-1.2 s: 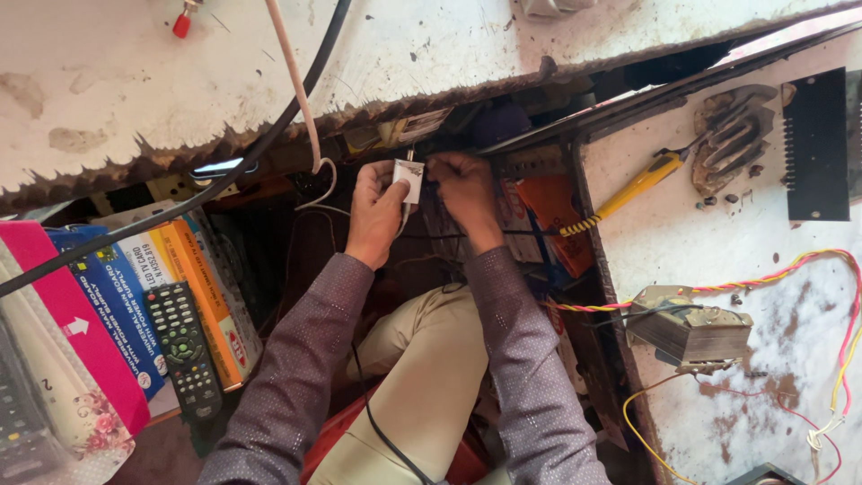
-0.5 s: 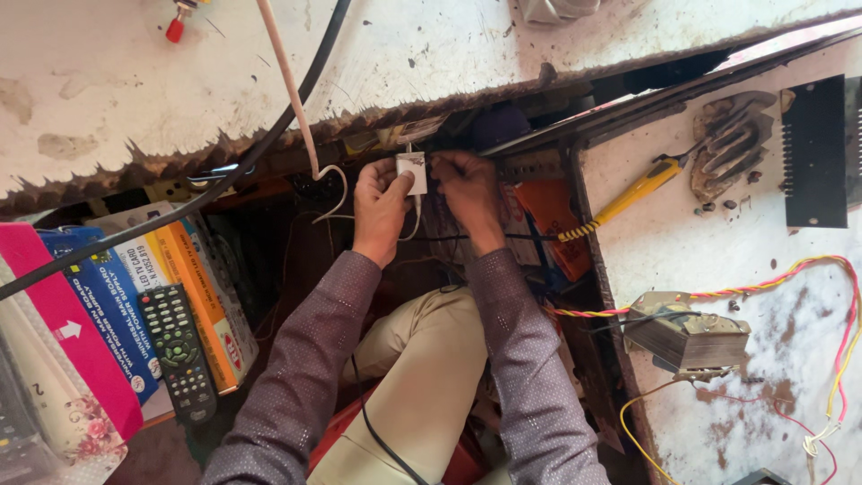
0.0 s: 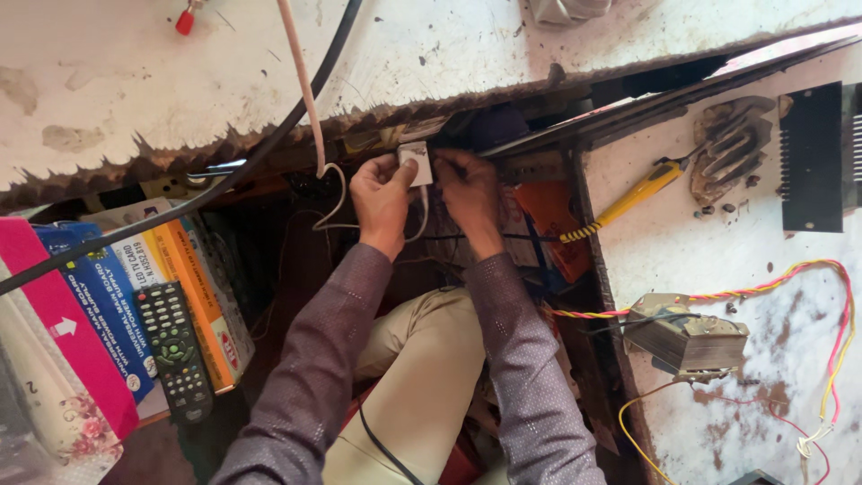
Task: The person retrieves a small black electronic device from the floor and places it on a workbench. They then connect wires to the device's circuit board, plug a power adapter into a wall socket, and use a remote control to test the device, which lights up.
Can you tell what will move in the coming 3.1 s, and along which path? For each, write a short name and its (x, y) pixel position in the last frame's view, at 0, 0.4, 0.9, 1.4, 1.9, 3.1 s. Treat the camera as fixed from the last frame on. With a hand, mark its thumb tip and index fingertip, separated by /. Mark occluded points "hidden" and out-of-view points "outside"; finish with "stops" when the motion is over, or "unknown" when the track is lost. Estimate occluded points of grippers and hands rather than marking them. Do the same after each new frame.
white power adapter: (415, 163) (418, 160) (416, 158) (475, 244) hidden hidden
left hand: (411, 163)/(406, 159) (411, 149)/(405, 153) (410, 160)/(396, 155) (379, 431)/(362, 465) (459, 390)/(482, 454) (516, 407)/(474, 460)
right hand: (435, 158)/(432, 149) (452, 172)/(457, 158) (418, 338)/(413, 343) (477, 441)/(388, 410) outside outside

